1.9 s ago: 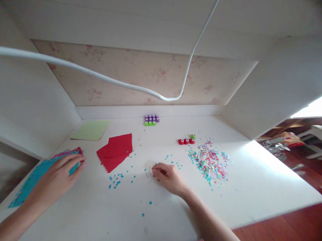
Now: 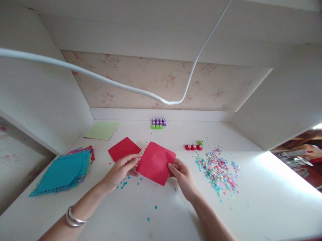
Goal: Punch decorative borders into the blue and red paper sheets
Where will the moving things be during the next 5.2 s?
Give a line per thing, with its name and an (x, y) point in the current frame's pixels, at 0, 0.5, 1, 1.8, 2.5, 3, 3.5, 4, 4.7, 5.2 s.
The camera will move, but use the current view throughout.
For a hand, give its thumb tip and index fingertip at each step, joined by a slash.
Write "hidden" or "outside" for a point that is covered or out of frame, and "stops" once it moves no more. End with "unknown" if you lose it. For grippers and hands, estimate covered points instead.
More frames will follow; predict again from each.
red paper sheet: (156, 163) (158, 157) (154, 167) (141, 160) (138, 155) (144, 162) (146, 163) stops
green craft punch: (161, 127) (161, 127) (161, 127) (161, 127) (164, 132) (167, 156) (168, 158) (168, 157) (167, 161) (167, 163)
left hand: (139, 159)/(142, 156) (155, 165)/(158, 162) (150, 167)/(153, 162) (140, 159)/(141, 156) (136, 153)/(138, 151) (142, 160)/(143, 163) (144, 160)/(146, 159) (144, 161)/(146, 162) (144, 163)/(145, 165) (141, 165)/(144, 163)
right hand: (169, 163)/(165, 160) (169, 163)/(167, 158) (170, 162)/(167, 162) (164, 134)/(164, 131) (163, 132)/(165, 130) (171, 155)/(170, 152) (170, 157)/(168, 153) (171, 156)/(169, 153) (167, 162)/(165, 155) (168, 165)/(165, 158)

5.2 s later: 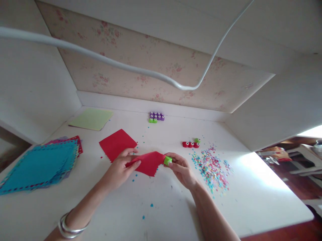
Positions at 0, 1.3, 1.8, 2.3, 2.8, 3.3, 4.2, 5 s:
red paper sheet: (147, 163) (145, 156) (145, 153) (148, 155) (148, 156) (149, 159) (148, 158) (146, 155)
green craft punch: (168, 161) (166, 171) (166, 168) (164, 164) (162, 164) (161, 166) (162, 167) (161, 164)
left hand: (138, 162)/(142, 159) (148, 165)/(147, 162) (143, 160)/(138, 169) (143, 164)/(138, 171) (143, 164)/(142, 165) (144, 166)/(146, 164) (146, 168)/(142, 172) (146, 164)/(142, 169)
right hand: (169, 164)/(166, 156) (165, 180)/(160, 168) (166, 175)/(162, 165) (166, 165)/(162, 158) (164, 166)/(160, 159) (161, 170)/(157, 161) (159, 171)/(155, 163) (160, 166)/(157, 161)

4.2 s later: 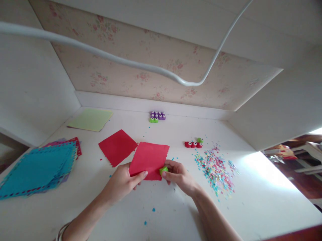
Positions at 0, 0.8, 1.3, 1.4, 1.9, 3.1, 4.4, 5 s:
red paper sheet: (149, 160) (147, 157) (146, 156) (146, 156) (146, 157) (147, 158) (143, 153) (142, 152)
green craft punch: (164, 171) (163, 167) (163, 167) (163, 167) (163, 167) (164, 167) (203, 137) (195, 139)
left hand: (147, 171)/(143, 175) (147, 167)/(143, 172) (147, 167)/(144, 173) (147, 167)/(143, 174) (147, 167)/(143, 176) (146, 165)/(143, 173) (142, 163)/(137, 173) (141, 161)/(137, 171)
right hand: (161, 174)/(157, 165) (162, 169)/(158, 164) (161, 168)/(157, 163) (161, 168)/(158, 163) (161, 167)/(158, 166) (161, 169)/(158, 166) (204, 139)/(202, 134) (198, 140)/(195, 138)

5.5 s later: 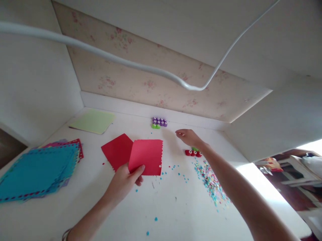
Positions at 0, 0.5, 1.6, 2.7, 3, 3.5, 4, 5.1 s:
red paper sheet: (146, 157) (145, 155) (150, 159) (152, 161) stops
green craft punch: (158, 127) (157, 126) (168, 168) (165, 174) (165, 174) (166, 174) (167, 174) (169, 173)
left hand: (145, 166)/(142, 174) (143, 164)/(141, 170) (148, 168)/(145, 174) (150, 170)/(147, 174) (150, 169)/(148, 174) (150, 169)/(148, 174) (150, 170)/(147, 176) (152, 172)/(148, 180)
right hand: (178, 134)/(175, 133) (159, 130)/(158, 126) (171, 168)/(168, 162) (164, 176)/(162, 168) (164, 176)/(161, 166) (165, 178)/(162, 170) (166, 173)/(162, 172) (168, 174)/(164, 170)

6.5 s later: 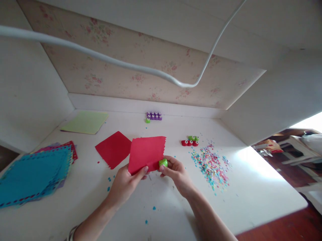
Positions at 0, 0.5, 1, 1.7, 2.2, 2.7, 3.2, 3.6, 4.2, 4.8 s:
red paper sheet: (147, 155) (146, 154) (144, 153) (145, 154) (146, 155) (146, 155) (146, 155) (146, 155) (147, 156) (139, 149)
green craft punch: (163, 163) (163, 164) (162, 164) (164, 163) (164, 164) (164, 165) (164, 164) (164, 164) (165, 165) (170, 161)
left hand: (148, 166)/(148, 164) (147, 167)/(148, 163) (147, 166)/(147, 162) (147, 167)/(146, 163) (147, 167)/(147, 162) (147, 168)/(146, 172) (147, 169)/(148, 170) (147, 168)/(148, 170) (148, 168)/(148, 169) (143, 161)/(141, 160)
right hand: (160, 167)/(159, 161) (161, 167)/(159, 162) (161, 168)/(158, 161) (162, 166)/(159, 161) (162, 167)/(158, 162) (162, 167)/(158, 163) (162, 167)/(159, 163) (161, 168)/(159, 164) (161, 168)/(159, 165) (168, 163)/(167, 155)

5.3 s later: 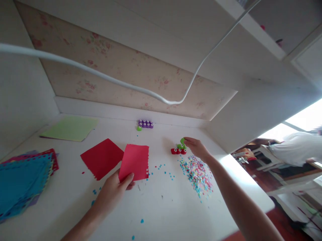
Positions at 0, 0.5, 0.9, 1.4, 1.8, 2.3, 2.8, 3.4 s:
red paper sheet: (135, 162) (135, 162) (131, 158) (126, 155) (126, 155) (130, 157) (131, 158) (133, 159)
green craft punch: (183, 141) (176, 145) (174, 146) (171, 146) stops
green craft punch: (139, 128) (139, 128) (139, 128) (141, 133) (147, 163) (148, 170) stops
left hand: (135, 173)/(134, 173) (135, 171)/(134, 172) (130, 169)/(130, 170) (127, 165)/(126, 166) (126, 166)/(126, 170) (129, 169)/(128, 173) stops
right hand: (184, 141)/(181, 140) (178, 146)/(175, 144) (149, 133)/(143, 129) (143, 135)/(141, 132) (148, 166)/(148, 159) (148, 175)/(148, 167) (149, 176)/(148, 167) (148, 177)/(146, 170)

